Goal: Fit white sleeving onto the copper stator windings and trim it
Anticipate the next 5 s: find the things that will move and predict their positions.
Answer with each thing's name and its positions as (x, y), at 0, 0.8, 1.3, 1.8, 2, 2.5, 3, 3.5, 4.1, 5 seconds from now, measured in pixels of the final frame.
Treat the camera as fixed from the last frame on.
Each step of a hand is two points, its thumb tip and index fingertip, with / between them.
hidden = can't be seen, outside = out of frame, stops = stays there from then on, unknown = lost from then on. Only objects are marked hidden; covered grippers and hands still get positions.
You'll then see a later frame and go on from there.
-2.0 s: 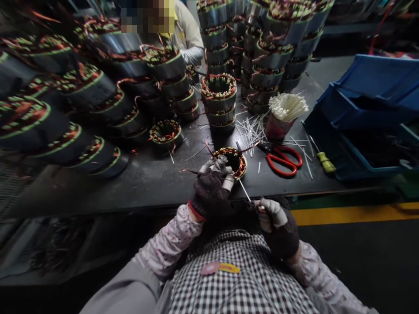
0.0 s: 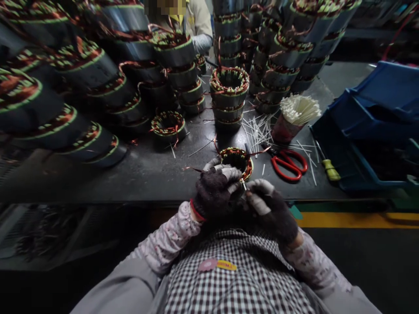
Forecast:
thin metal pick tool: hidden hidden (270, 189) (261, 198) (258, 201) (251, 182) (249, 179) (253, 182) hidden hidden
white sleeving tube: hidden (276, 155) (282, 148) stops
left hand: (241, 180)/(243, 174) (244, 179)/(250, 174) (242, 176)/(246, 173) (240, 174)/(244, 166) (240, 173)/(241, 163) (245, 175)/(245, 178) (244, 176)/(246, 178) (244, 176)/(247, 175) (246, 179)/(250, 176) (255, 178)/(257, 168)

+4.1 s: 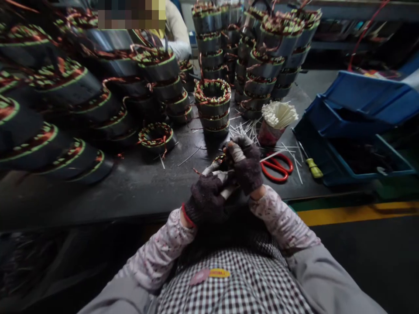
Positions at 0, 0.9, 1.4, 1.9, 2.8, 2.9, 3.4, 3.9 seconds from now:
white sleeving tube: hidden (270, 183) (272, 181) (242, 138) hidden hidden hidden hidden
left hand: (235, 185)/(238, 182) (244, 183)/(245, 173) (227, 178)/(235, 180) (225, 183)/(229, 169) (228, 185)/(232, 182) (228, 185)/(232, 183) (227, 185)/(229, 178) (231, 186)/(229, 181)
right hand: (227, 144)/(231, 152) (274, 127)/(276, 127) unknown

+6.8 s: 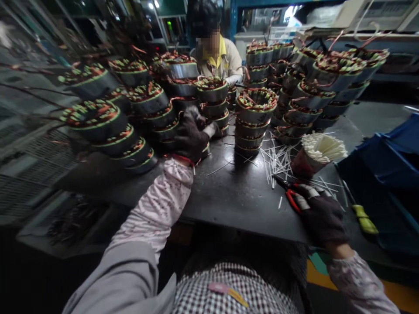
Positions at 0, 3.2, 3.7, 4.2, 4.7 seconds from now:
copper-wound stator: (195, 147) (250, 188) stops
red-handled scissors: (293, 194) (304, 197) stops
thin metal pick tool: hidden (267, 224) (264, 217) (264, 211) (260, 202)
left hand: (218, 124)/(204, 117) (253, 205)/(243, 183) (253, 202)/(258, 187) (252, 195)/(253, 188) (255, 202)/(259, 200)
right hand: (295, 193)/(295, 185) (276, 250)/(272, 234) (274, 238)/(267, 228) (269, 223)/(264, 216) (263, 206)/(261, 203)

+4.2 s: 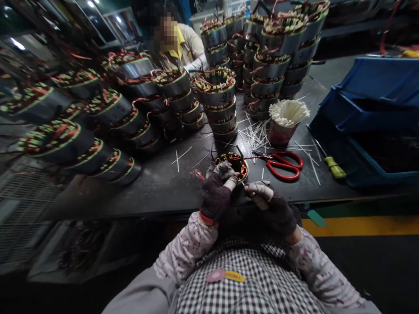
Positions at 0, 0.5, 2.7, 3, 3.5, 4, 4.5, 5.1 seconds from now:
thin metal pick tool: (244, 185) (239, 177) hidden hidden (271, 181) (256, 184) (242, 187) hidden
left hand: (234, 174)/(234, 168) (237, 179)/(240, 177) (226, 181)/(234, 186) (223, 182)/(235, 186) (233, 179)/(236, 176) (231, 179)/(232, 170) (234, 177)/(234, 176) (234, 180)/(237, 178)
right hand: (251, 194)/(244, 189) (242, 180)/(241, 179) (240, 170)/(236, 155) (286, 132)/(291, 130) (290, 186)/(276, 181) unknown

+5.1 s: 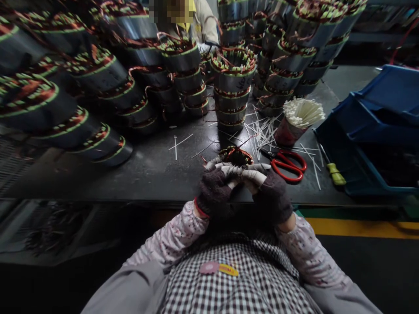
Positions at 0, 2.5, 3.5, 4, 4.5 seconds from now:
left hand: (240, 178)/(243, 176) (234, 172)/(238, 163) (238, 176)/(243, 170) (238, 175)/(240, 170) (241, 181)/(238, 174)

